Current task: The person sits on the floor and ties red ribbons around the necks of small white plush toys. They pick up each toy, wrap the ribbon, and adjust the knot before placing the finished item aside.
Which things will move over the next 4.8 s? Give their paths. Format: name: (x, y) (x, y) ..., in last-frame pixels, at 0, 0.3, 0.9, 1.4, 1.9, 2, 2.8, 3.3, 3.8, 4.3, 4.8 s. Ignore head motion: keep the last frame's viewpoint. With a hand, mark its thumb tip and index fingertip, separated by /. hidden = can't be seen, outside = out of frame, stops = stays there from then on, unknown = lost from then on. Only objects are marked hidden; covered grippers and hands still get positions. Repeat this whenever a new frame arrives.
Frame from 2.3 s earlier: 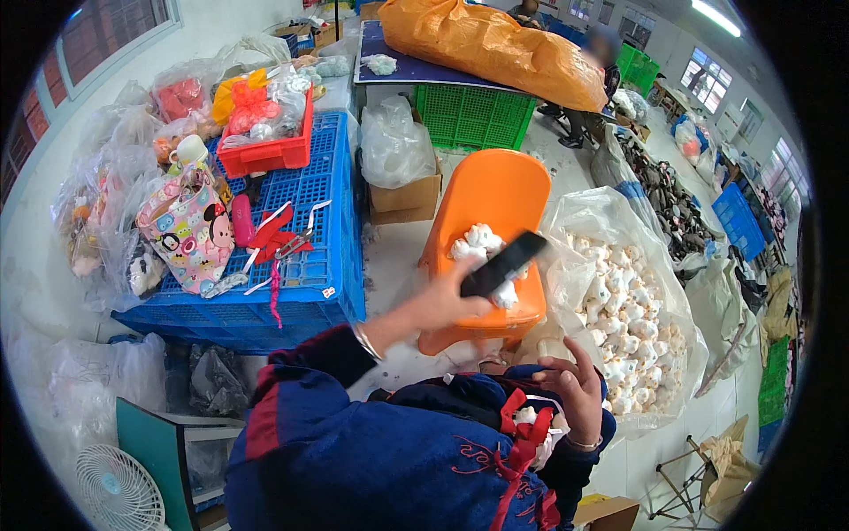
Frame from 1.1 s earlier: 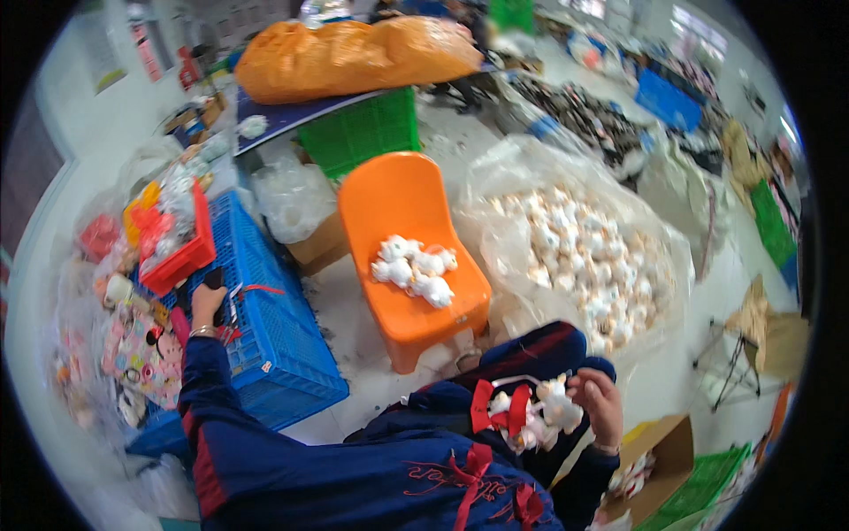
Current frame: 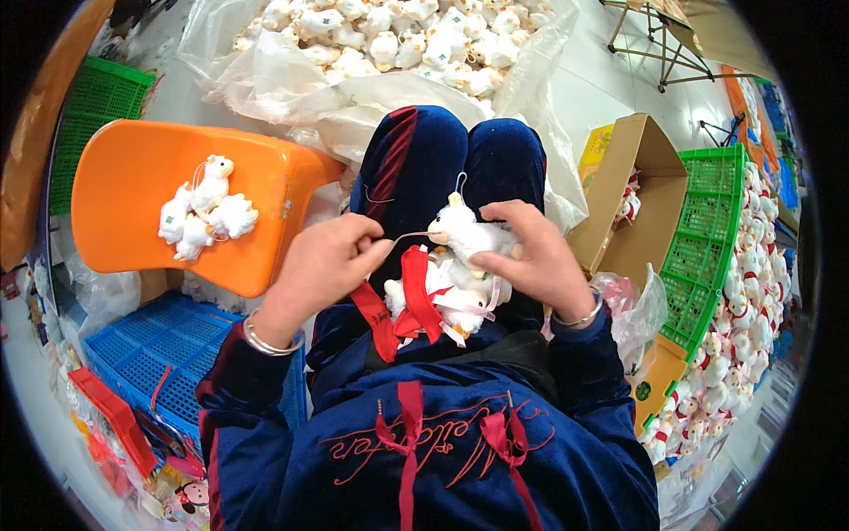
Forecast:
white plush lamb: (468, 234) (487, 210) (457, 231) (466, 222) (464, 214) (460, 213) (518, 203) (502, 199) (476, 183) (475, 168) (466, 172)
red cape with pink ribbon ties: (374, 315) (367, 293) (407, 206) (436, 140) (472, 118) (467, 109) hidden hidden (512, 173) (506, 165) (495, 171)
left hand: (374, 247)/(368, 233) (391, 206)/(390, 213) (417, 93)/(420, 107) (418, 66)/(420, 71) (448, 151)/(446, 133) (439, 135)/(439, 121) (448, 140)/(434, 141) (474, 212)/(499, 188) (470, 190)/(481, 178) (479, 175)/(458, 181) (468, 180)/(445, 182)
right hand: (477, 255)/(488, 210) (492, 231)/(496, 191) (425, 200)/(435, 172) (463, 136)/(454, 137) (488, 121)/(470, 129) (483, 118)/(466, 129) (538, 236)/(499, 155) (507, 215)/(497, 133) (507, 190)/(492, 149) (495, 162)/(496, 165) (490, 172)/(494, 174)

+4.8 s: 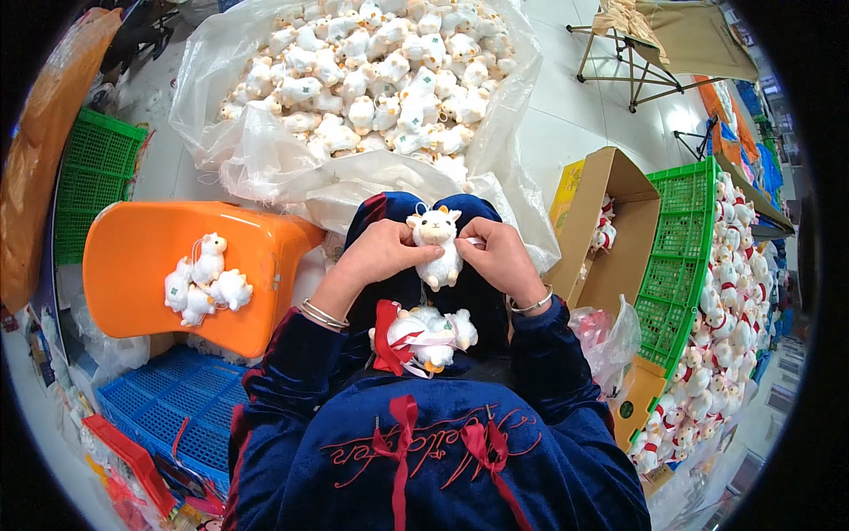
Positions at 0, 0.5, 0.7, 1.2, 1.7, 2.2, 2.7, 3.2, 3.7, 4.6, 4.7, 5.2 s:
red cape with pink ribbon ties: (463, 242) (449, 233) (438, 233) (437, 231) (436, 233) (435, 231) (428, 231) (433, 238) (442, 233) (434, 229) (436, 226) (438, 233)
left hand: (439, 252)/(421, 251) (426, 246)/(419, 236) (432, 242)/(422, 233) (434, 237)/(421, 231) (433, 237)/(425, 233) (436, 235)/(446, 228) (440, 239)/(439, 230) (439, 245)/(439, 236) (433, 234)/(428, 228) (435, 234)/(432, 228) (434, 235)/(431, 229) (433, 243)/(431, 235)
right hand: (459, 242)/(463, 242) (445, 234)/(450, 234) (449, 231)/(455, 231) (451, 229)/(453, 226) (441, 236)/(444, 231) (440, 241)/(439, 234) (448, 235)/(438, 220) (448, 217)/(450, 221) (462, 243)/(457, 245) (444, 233)/(450, 225) (441, 228)/(447, 219) (453, 237)/(446, 230)

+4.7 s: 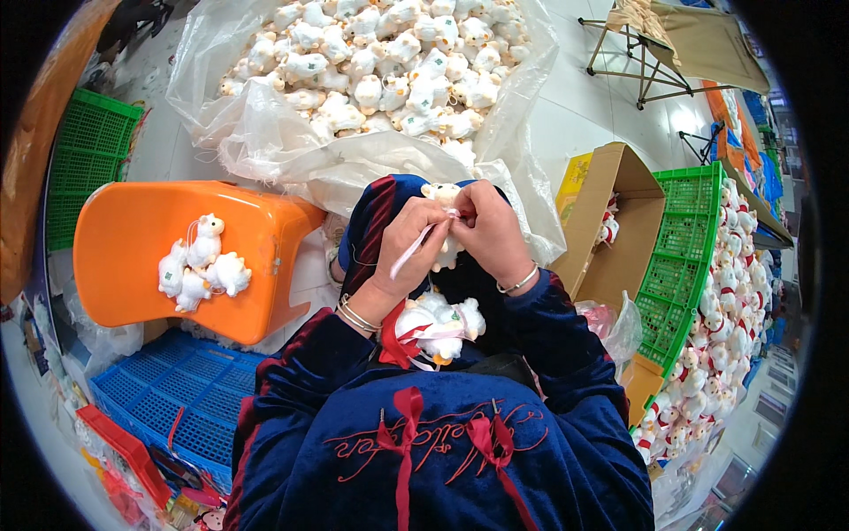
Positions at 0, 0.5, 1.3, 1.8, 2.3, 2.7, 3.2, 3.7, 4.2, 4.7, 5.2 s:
red cape with pink ribbon ties: (448, 214) (450, 221) (449, 222) (444, 221) (443, 222) (446, 219) (454, 218) (462, 223) (458, 221) (464, 224) (468, 228)
left hand: (447, 223)/(445, 216) (445, 231)/(444, 223) (429, 229)/(427, 226) (439, 238)/(446, 231) (440, 224)/(436, 227) (446, 227)/(442, 225) (453, 221)/(455, 215) (452, 220)/(452, 216) (451, 222)/(453, 218) stops
right hand: (453, 215)/(460, 206) (466, 226)/(458, 218) (476, 193)/(477, 196) (445, 228)/(451, 214) (450, 225)/(455, 215) (449, 222)/(455, 219) (463, 207)/(458, 216) (473, 227)/(477, 236) (459, 212)/(457, 216) (466, 212)/(463, 209) (467, 218)/(467, 216)

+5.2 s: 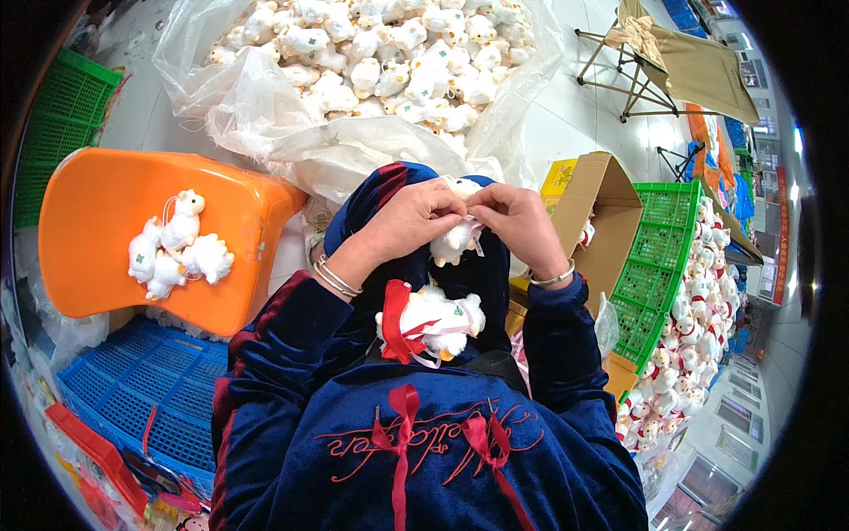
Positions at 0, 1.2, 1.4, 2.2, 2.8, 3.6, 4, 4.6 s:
left hand: (459, 220)/(459, 218) (466, 212)/(457, 210) (465, 212)/(455, 212) (463, 208)/(455, 210) (460, 210)/(451, 216) (455, 219)/(451, 217) (450, 222)/(442, 219) (444, 208)/(427, 213)

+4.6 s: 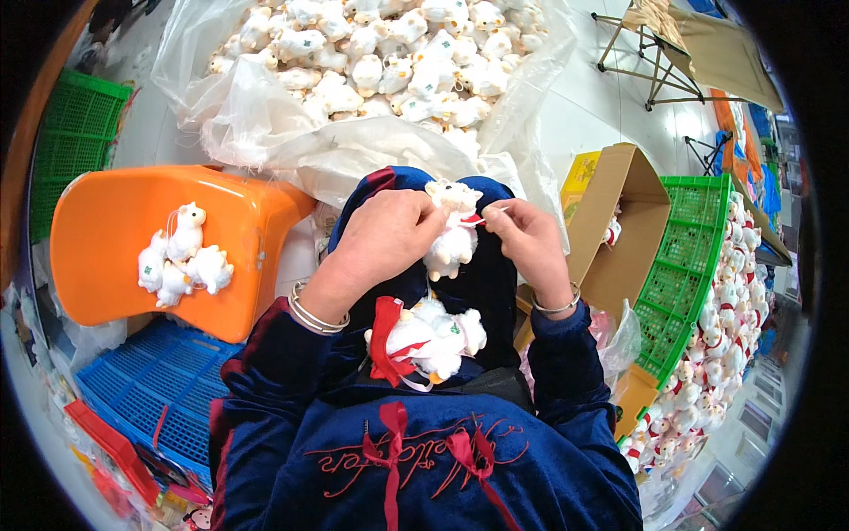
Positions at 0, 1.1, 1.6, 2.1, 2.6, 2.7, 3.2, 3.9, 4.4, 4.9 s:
left hand: (439, 215)/(423, 219) (444, 226)/(437, 221) (445, 228)/(439, 223) (440, 219)/(437, 219) (448, 214)/(435, 218) (447, 213)/(437, 217) (439, 211)/(433, 222) (446, 219)/(438, 226) (440, 220)/(437, 233) (451, 226)/(432, 232)
right hand: (490, 210)/(488, 218) (469, 234)/(470, 235) (490, 214)/(480, 217) (469, 220)/(469, 226) (465, 220)/(467, 225) (465, 220)/(467, 226) (469, 217)/(466, 226) (455, 225)/(459, 228) (463, 224)/(461, 229) (466, 227)/(460, 229)

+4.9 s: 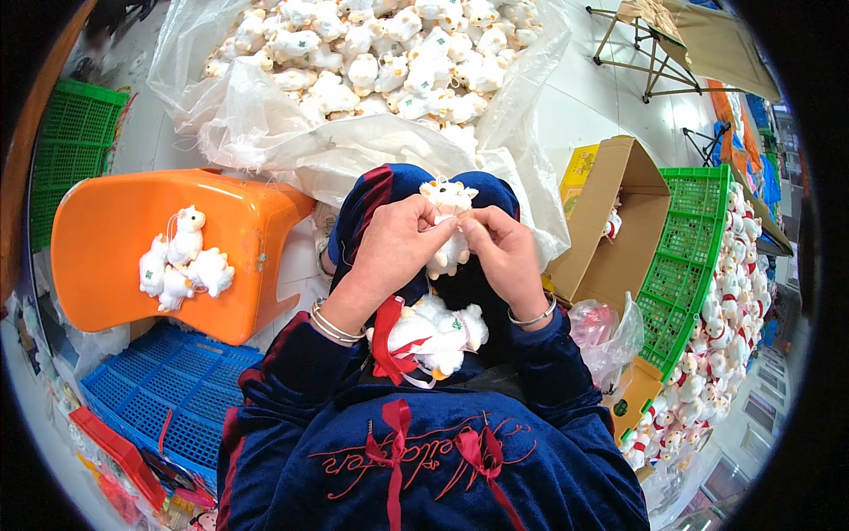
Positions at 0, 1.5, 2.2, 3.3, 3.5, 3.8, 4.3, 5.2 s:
left hand: (451, 222)/(432, 229) (446, 222)/(432, 226) (444, 213)/(436, 224) (437, 247)/(434, 264) (425, 247)/(409, 246) (428, 231)/(421, 221) (432, 230)/(427, 217) (428, 223)/(420, 217)
right hand: (466, 222)/(460, 225) (465, 213)/(465, 228) (461, 214)/(466, 227) (465, 239)/(469, 238) (481, 240)/(483, 235) (484, 222)/(483, 219) (450, 247)/(449, 228) (446, 263)/(446, 253)

